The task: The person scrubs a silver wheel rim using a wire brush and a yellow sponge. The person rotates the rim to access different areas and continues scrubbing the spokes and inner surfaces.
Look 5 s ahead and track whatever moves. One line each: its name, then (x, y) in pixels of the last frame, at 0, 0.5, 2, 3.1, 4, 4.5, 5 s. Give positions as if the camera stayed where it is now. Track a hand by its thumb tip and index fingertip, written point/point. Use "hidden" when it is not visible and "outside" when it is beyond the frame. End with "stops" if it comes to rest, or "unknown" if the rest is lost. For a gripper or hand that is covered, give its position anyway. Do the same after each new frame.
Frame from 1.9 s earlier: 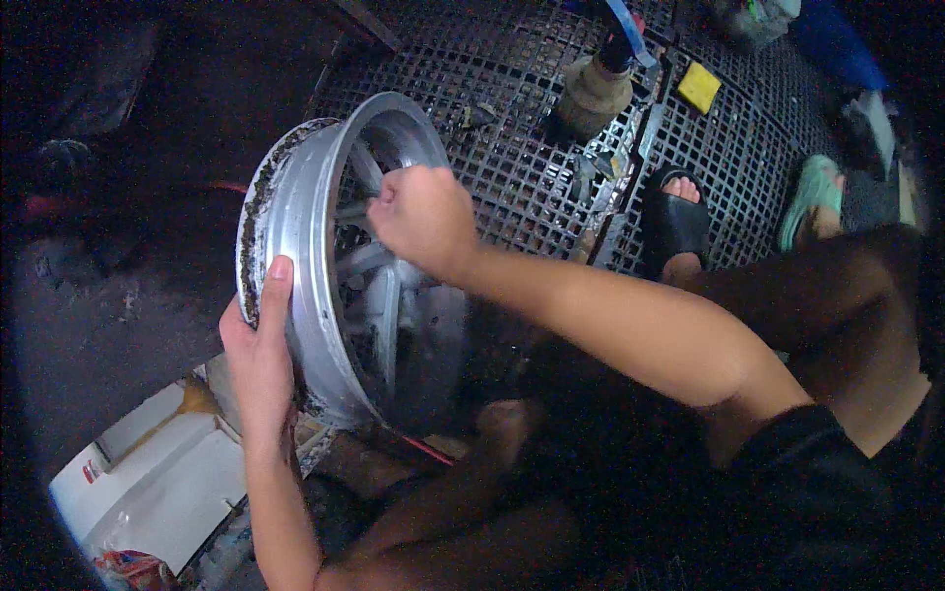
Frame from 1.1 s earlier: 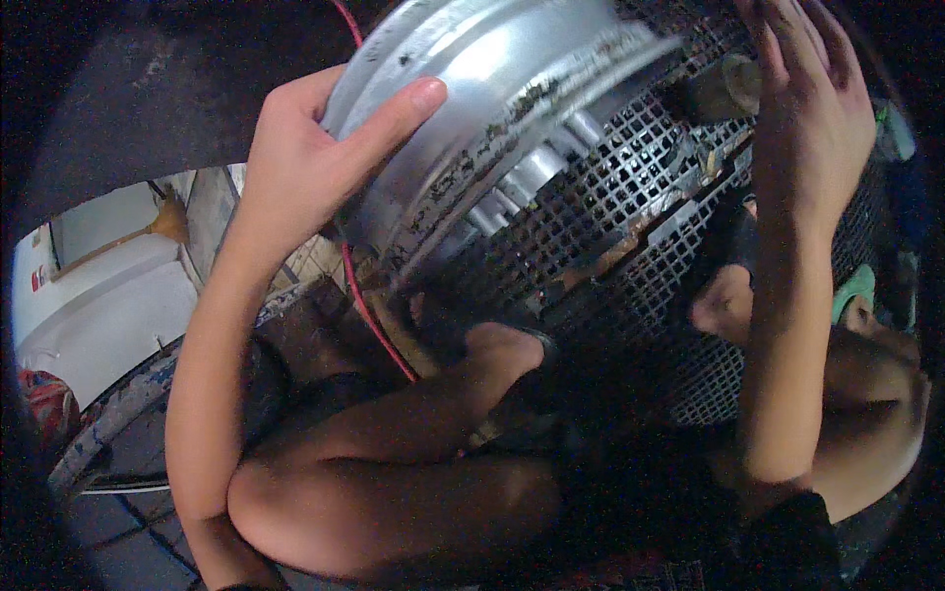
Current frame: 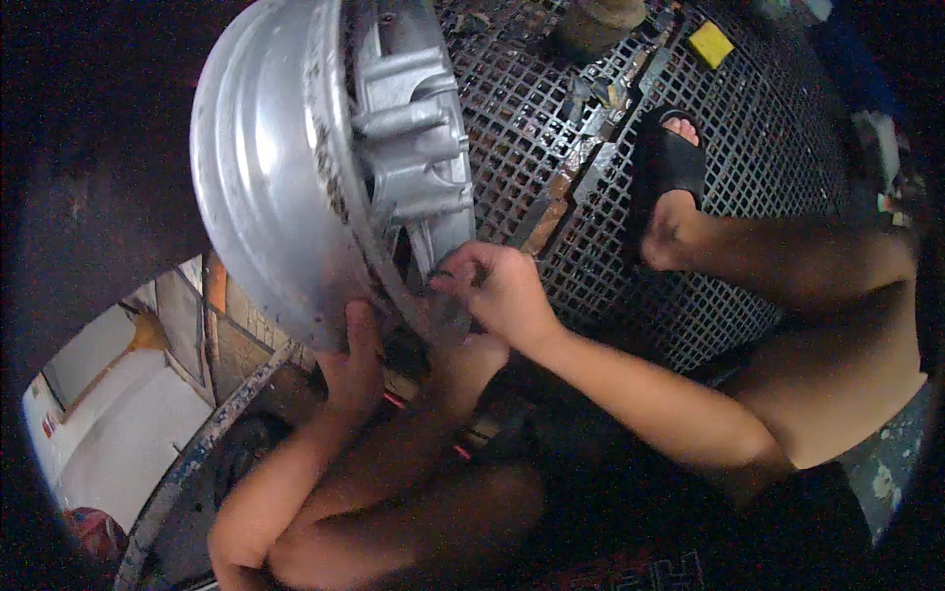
silver wheel rim: (337, 163) (326, 150) (307, 144) (300, 137) (295, 136) (301, 130) (302, 120)
small dark piece of sandpaper: (440, 276) (418, 235) (409, 240) (392, 199) (383, 181) (390, 208) (388, 196)
left hand: (358, 303)/(357, 286) (340, 323)/(342, 307) (296, 262)/(318, 255) (309, 241)/(324, 235) (300, 232)/(327, 229) (290, 241)/(319, 235) (299, 237)/(333, 227)
right hand: (452, 273)/(458, 271) (425, 243)/(448, 243) (410, 240)/(432, 240) (396, 200)/(425, 203) (382, 187)/(415, 190) (389, 215)/(421, 213) (393, 203)/(418, 199)

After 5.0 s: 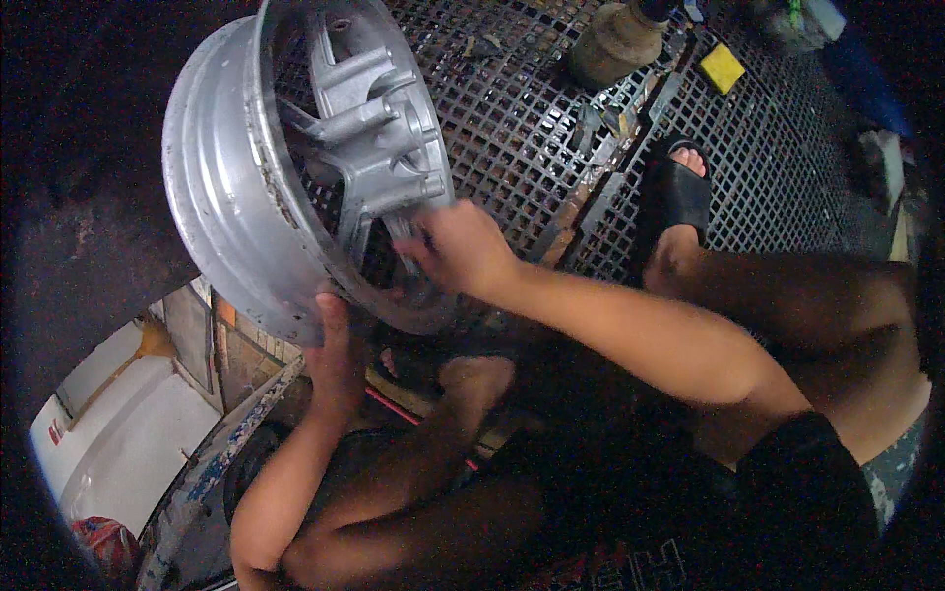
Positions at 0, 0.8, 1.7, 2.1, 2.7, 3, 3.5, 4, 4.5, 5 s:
silver wheel rim: (310, 165) (316, 150) (312, 159) (311, 143) (301, 152) (301, 154) (296, 142) (297, 132) stops
small dark piece of sandpaper: (399, 236) hidden hidden hidden (405, 230) (406, 247) (391, 222) (387, 217) (383, 177) (432, 196)
left hand: (317, 289)/(346, 271) (303, 278)/(351, 270) (289, 278)/(347, 259) (292, 276)/(332, 254) (309, 276)/(322, 263) (315, 291)/(338, 279) (307, 265)/(333, 254) (287, 275)/(317, 260) (294, 259)/(331, 235) (294, 246)/(327, 237)
right hand: (404, 244)/(428, 239) (392, 241)/(425, 230) (399, 236)/(424, 221) (422, 251)/(444, 242) (408, 234)/(435, 230) (414, 253)/(426, 244) (395, 232)/(419, 228) (387, 221)/(411, 222) (381, 194)/(401, 189) (437, 199)/(436, 193)

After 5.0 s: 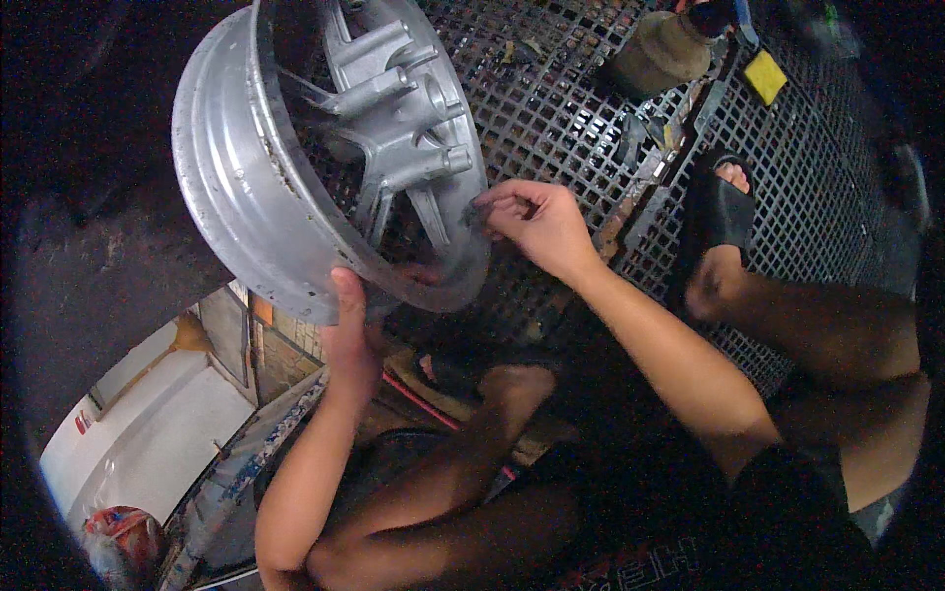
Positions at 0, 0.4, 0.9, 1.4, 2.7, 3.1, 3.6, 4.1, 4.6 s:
silver wheel rim: (331, 151) (327, 149) (342, 165) (316, 128) (305, 146) (313, 155) (309, 178) (311, 179) (321, 150)
small dark piece of sandpaper: (475, 211) (441, 238) (431, 231) (420, 225) (405, 236) (485, 198) (430, 227) (424, 199) hidden
left hand: (336, 269)/(369, 255) (334, 274)/(367, 261) (325, 280)/(341, 276) (320, 269)/(345, 258) (296, 252)/(331, 236) (322, 270)/(358, 260) (324, 270)/(353, 257) (333, 288)/(356, 281) (332, 267)/(358, 265)
right hand: (481, 215)/(480, 208) (443, 247)/(454, 233) (400, 256)/(425, 250) (417, 231)/(443, 223) (409, 231)/(437, 227) (473, 200)/(491, 201) (462, 243)/(451, 223) (464, 225)/(443, 209) (426, 222)/(429, 213)

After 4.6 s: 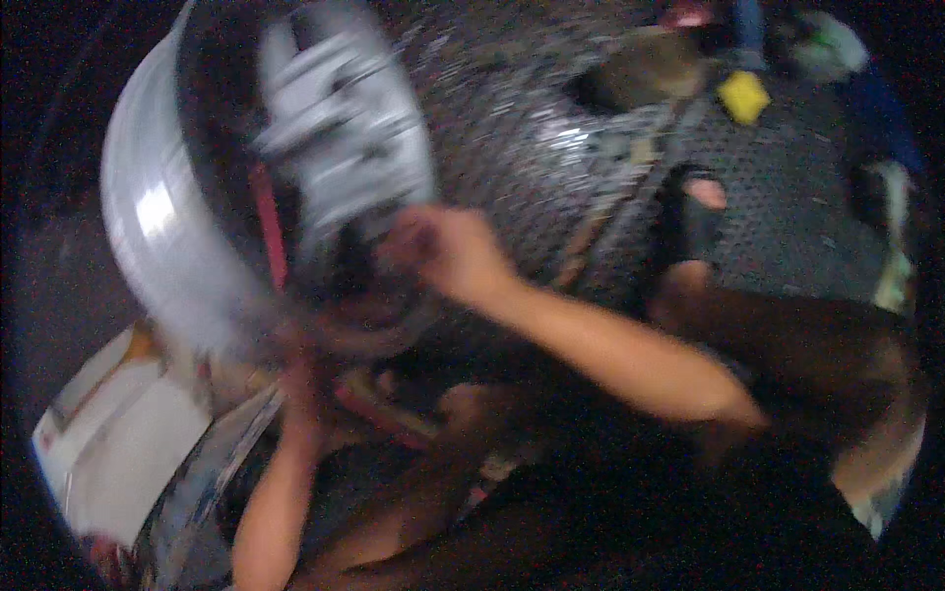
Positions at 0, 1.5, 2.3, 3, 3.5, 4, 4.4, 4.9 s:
silver wheel rim: (273, 170) hidden (280, 204) (265, 197) (327, 127) (379, 106) (262, 147) (256, 147)
small dark piece of sandpaper: hidden hidden (383, 266) (368, 273) (366, 270) (364, 266) (362, 264) (362, 244)
right hand: (395, 252)/(397, 242) (416, 250)/(418, 243) (390, 280)/(408, 271) (371, 278)/(393, 278) (366, 254)/(375, 246) (385, 214)/(385, 211) (362, 265)/(393, 260) (365, 245)/(393, 251)

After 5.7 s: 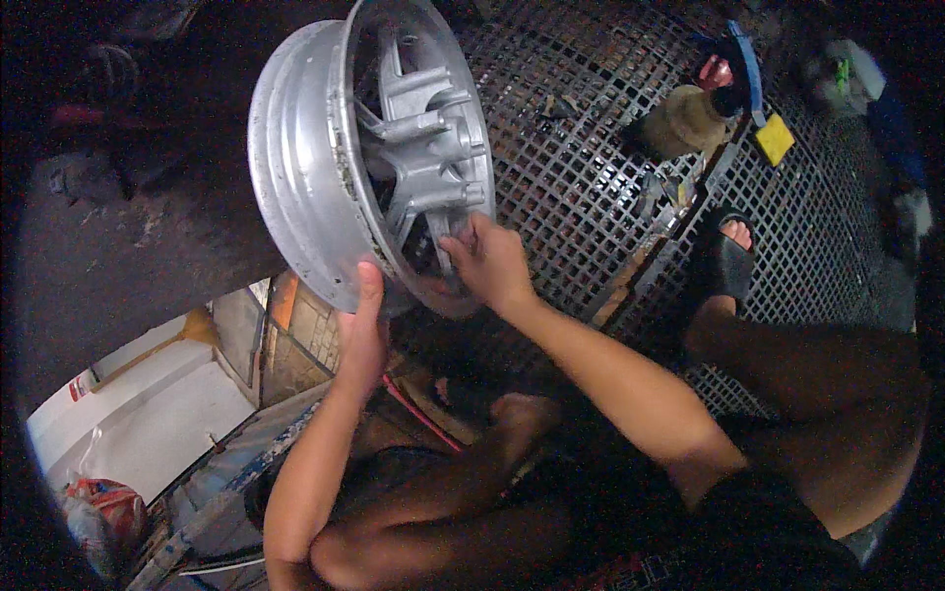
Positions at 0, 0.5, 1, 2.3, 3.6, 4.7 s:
silver wheel rim: (372, 160) (369, 160) (372, 168) (369, 192) (373, 202) (369, 209)
small dark piece of sandpaper: (446, 238) (439, 251) (436, 219) (461, 201) (550, 169) (457, 285)
left hand: (364, 260)/(368, 246) (346, 262)/(372, 254) (362, 264)/(381, 256) (289, 138)/(318, 153) (301, 181)/(315, 191) (377, 311)/(385, 293)
right hand: (445, 245)/(469, 248) (437, 244)/(464, 250) (440, 222)/(459, 233) (468, 222)/(468, 196) (546, 174)/(555, 181) (463, 288)/(481, 284)

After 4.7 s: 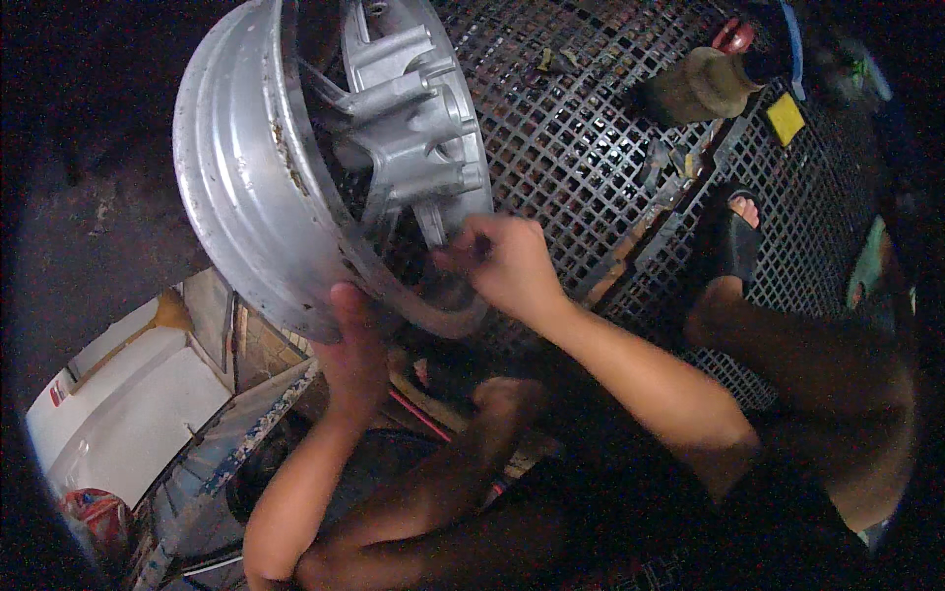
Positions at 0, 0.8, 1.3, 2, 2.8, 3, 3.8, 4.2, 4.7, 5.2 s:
silver wheel rim: (334, 163) (336, 107) (334, 99) (330, 92) (323, 100) (322, 102) (323, 97) (324, 97) hidden hidden
small dark piece of sandpaper: (439, 254) (428, 216) (511, 195) hidden hidden hidden hidden hidden hidden hidden
spray bottle with blue handle: (712, 83) (712, 83) (712, 83) (709, 94) (486, 258) (486, 255) (479, 231) (486, 245) (505, 255) (664, 128)
left hand: (341, 287)/(353, 264) (304, 245)/(306, 228) (303, 229)/(316, 219) (291, 208)/(298, 189) (286, 206)/(301, 185) stops
right hand: (446, 257)/(467, 253) (427, 222)/(449, 219) (531, 201)/(533, 196) (683, 54)/outside (453, 259)/(463, 226) (452, 251)/(464, 221) (451, 225)/(471, 200) (457, 245)/(474, 216) (479, 256)/(498, 232) (661, 84)/(693, 53)

